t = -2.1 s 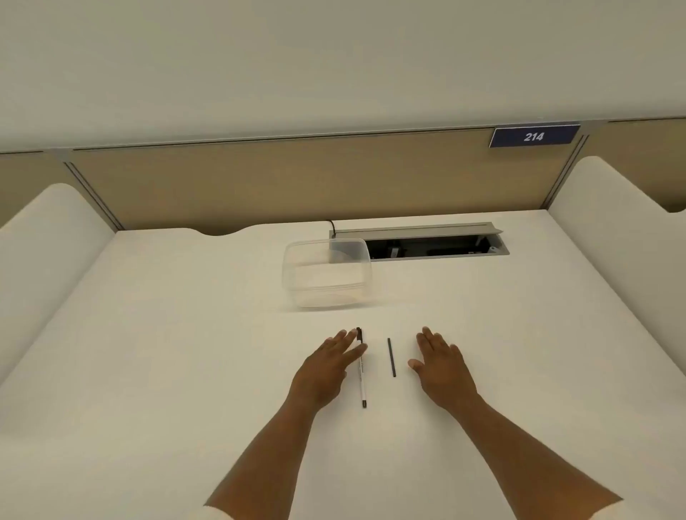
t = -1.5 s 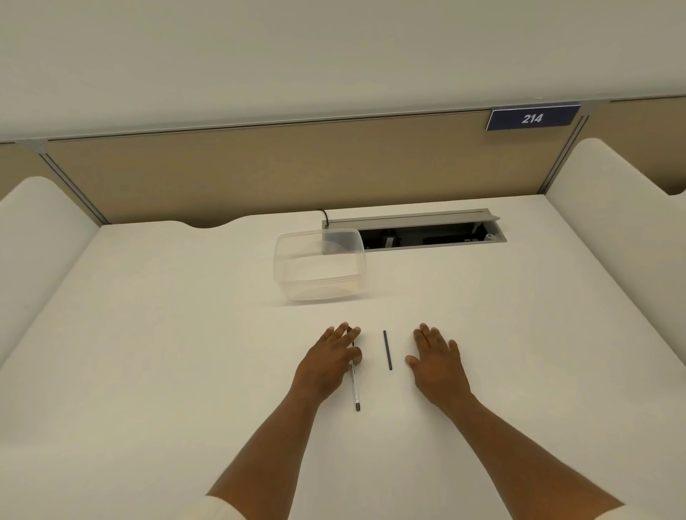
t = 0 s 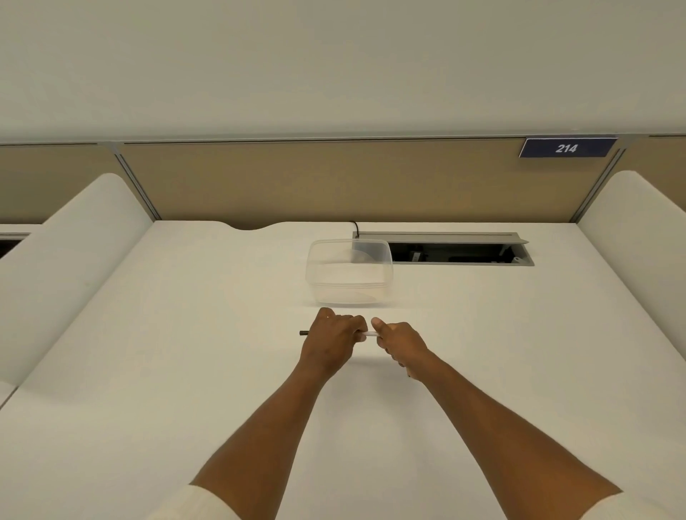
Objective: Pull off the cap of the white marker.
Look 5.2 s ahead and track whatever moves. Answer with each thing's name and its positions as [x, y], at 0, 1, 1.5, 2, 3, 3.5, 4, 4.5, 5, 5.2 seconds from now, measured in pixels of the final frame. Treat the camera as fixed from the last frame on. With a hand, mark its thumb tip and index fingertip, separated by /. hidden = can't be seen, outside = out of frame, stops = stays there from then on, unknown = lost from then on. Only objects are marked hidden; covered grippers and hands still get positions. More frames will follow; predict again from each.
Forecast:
right hand: [375, 316]/[381, 345] [374, 315]/[379, 327] [373, 317]/[377, 329] [377, 317]/[378, 338] [378, 328]/[378, 334] [377, 322]/[378, 331] [377, 320]/[380, 337] [379, 327]/[380, 331] [378, 321]/[381, 330] [378, 324]/[382, 336]

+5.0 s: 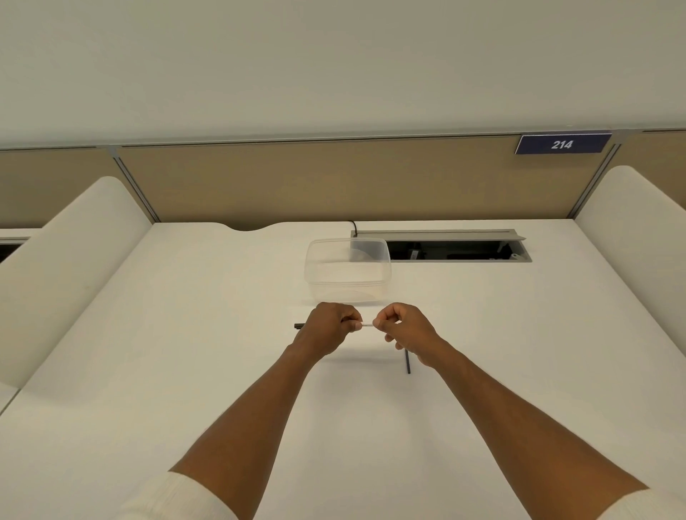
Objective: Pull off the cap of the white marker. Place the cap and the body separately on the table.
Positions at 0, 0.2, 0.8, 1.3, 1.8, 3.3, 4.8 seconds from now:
white marker body: [337, 325] [337, 325] [335, 325] [335, 325] [333, 324] [321, 329] [307, 341]
short black marker cap: hidden hidden hidden hidden hidden [389, 320] [382, 343]
left hand: [356, 324]/[359, 328] [357, 324]/[359, 329] [355, 324]/[358, 328] [353, 323]/[356, 328] [351, 322]/[354, 328] [340, 324]/[335, 340] [331, 336]/[331, 343]
right hand: [376, 318]/[379, 327] [376, 322]/[380, 333] [372, 319]/[377, 331] [371, 314]/[376, 336] [370, 319]/[373, 334] [399, 320]/[395, 327] [376, 354]/[381, 336]

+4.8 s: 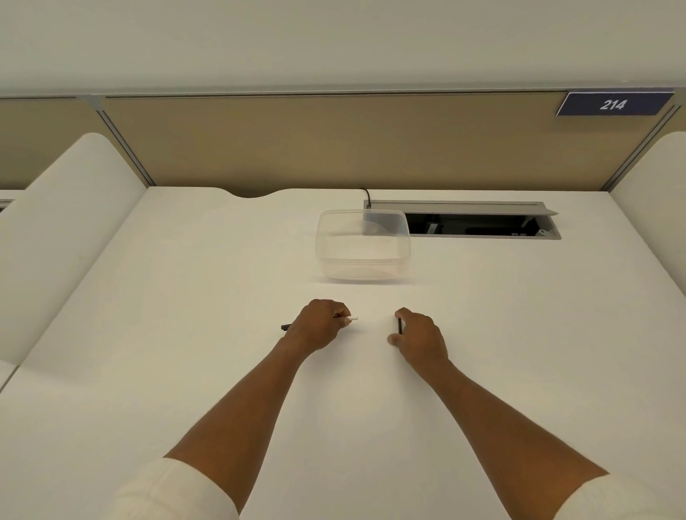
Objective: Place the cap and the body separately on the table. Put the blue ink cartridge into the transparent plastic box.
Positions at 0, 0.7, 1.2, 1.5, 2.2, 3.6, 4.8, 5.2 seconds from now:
white marker body: [319, 323] [318, 322] [324, 316] [327, 314] [343, 322] [381, 312] [385, 308] [394, 303]
left hand: [345, 318]/[345, 325] [343, 318]/[344, 325] [348, 315]/[352, 320] [351, 314]/[356, 318] [365, 332]/[369, 331] [341, 354]/[326, 309] [341, 354]/[326, 310] [361, 349]/[362, 330]
right hand: [392, 337]/[398, 318] [395, 343]/[400, 315] [415, 333]/[407, 313] [418, 328]/[409, 318] [374, 334]/[373, 332] [373, 336]/[369, 333] [382, 331]/[378, 331] [381, 338]/[379, 336]

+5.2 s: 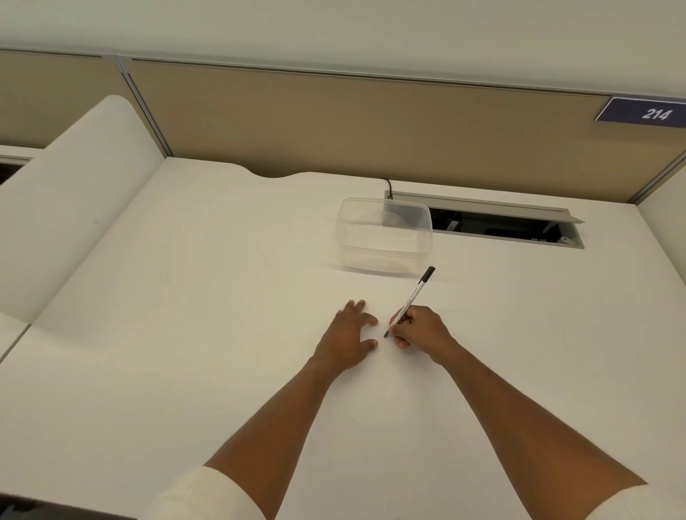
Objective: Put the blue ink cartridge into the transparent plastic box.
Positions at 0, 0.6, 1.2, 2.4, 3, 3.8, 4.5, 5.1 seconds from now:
white marker body: [413, 297] [412, 295] [422, 269] [389, 321] [391, 323] [391, 328] stops
blue ink cartridge: [387, 333] [383, 331] [376, 328] [363, 330] [364, 331] [367, 322] [385, 222] [373, 237]
left hand: [374, 340]/[376, 321] [379, 337]/[378, 337] [367, 345]/[365, 342] [352, 347]/[349, 345] [352, 347]/[349, 345] [353, 331]/[354, 318] [363, 305]/[351, 275] [362, 304]/[349, 275]
right hand: [396, 331]/[394, 329] [391, 327]/[391, 325] [403, 310]/[409, 315] [389, 354]/[401, 357] [385, 336]/[399, 343] [383, 315]/[378, 319] [402, 232]/[400, 233] [390, 239]/[389, 239]

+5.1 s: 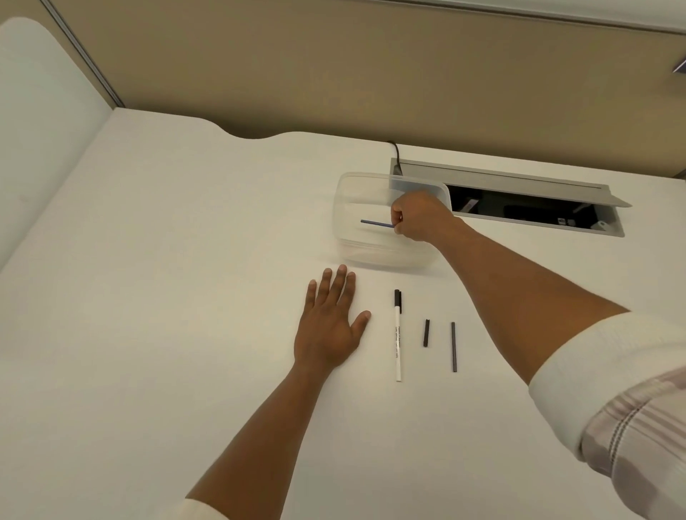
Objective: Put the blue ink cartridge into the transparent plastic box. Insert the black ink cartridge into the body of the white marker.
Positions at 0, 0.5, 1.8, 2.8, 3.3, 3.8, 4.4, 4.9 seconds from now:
white marker body: [398, 336] [398, 336] [398, 336] [398, 336] [398, 336] [397, 334] [368, 354] [357, 352]
left hand: [364, 310]/[348, 273] [363, 308]/[348, 273] [362, 311]/[349, 274] [362, 362]/[347, 320] [366, 372]/[365, 327] [381, 362]/[407, 336] [380, 365]/[384, 362] [377, 361]/[377, 358]
right hand: [399, 226]/[397, 226] [399, 226]/[396, 225] [449, 188]/[442, 195] [477, 367]/[484, 338] [473, 376]/[484, 344] [474, 378]/[485, 345] [471, 374]/[483, 344] [459, 355]/[470, 350]

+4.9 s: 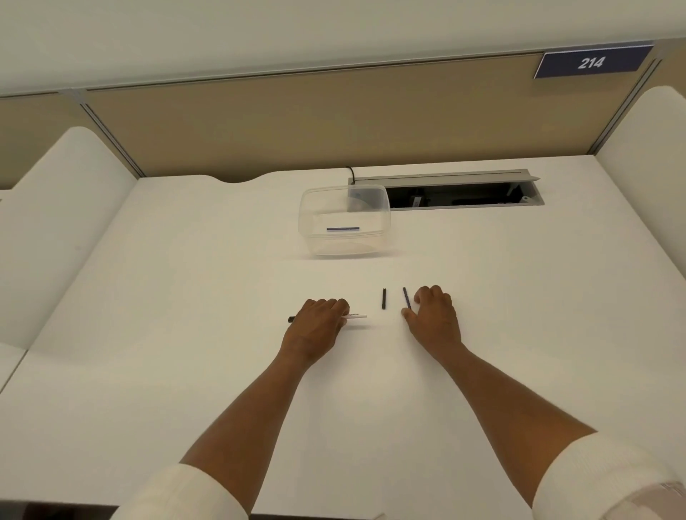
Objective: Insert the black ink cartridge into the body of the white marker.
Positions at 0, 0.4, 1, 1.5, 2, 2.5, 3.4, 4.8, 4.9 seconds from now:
white marker body: [327, 317] [316, 319] [323, 311] [320, 313] [321, 307] [313, 300] [309, 302] [313, 315] [313, 315]
short black marker cap: [384, 299] [384, 299] [384, 299] [384, 299] [384, 299] [384, 299] [381, 298] [355, 309] [356, 309]
black ink cartridge: [408, 301] [410, 303] [372, 300] [365, 307] [355, 289] hidden hidden hidden hidden
left hand: [339, 317]/[340, 316] [330, 317]/[329, 315] [333, 308]/[333, 307] [333, 311]/[333, 310] [328, 303]/[331, 300] [322, 299]/[321, 296] [320, 300]/[319, 299] [322, 316]/[325, 314] [323, 316]/[325, 314]
right hand: [409, 309]/[418, 305] [424, 307]/[421, 307] [386, 303]/[372, 300] [378, 308]/[365, 305] [390, 294]/[386, 284] [399, 301]/[396, 293] [392, 300]/[393, 299] [366, 311]/[353, 308] [368, 312]/[357, 310]

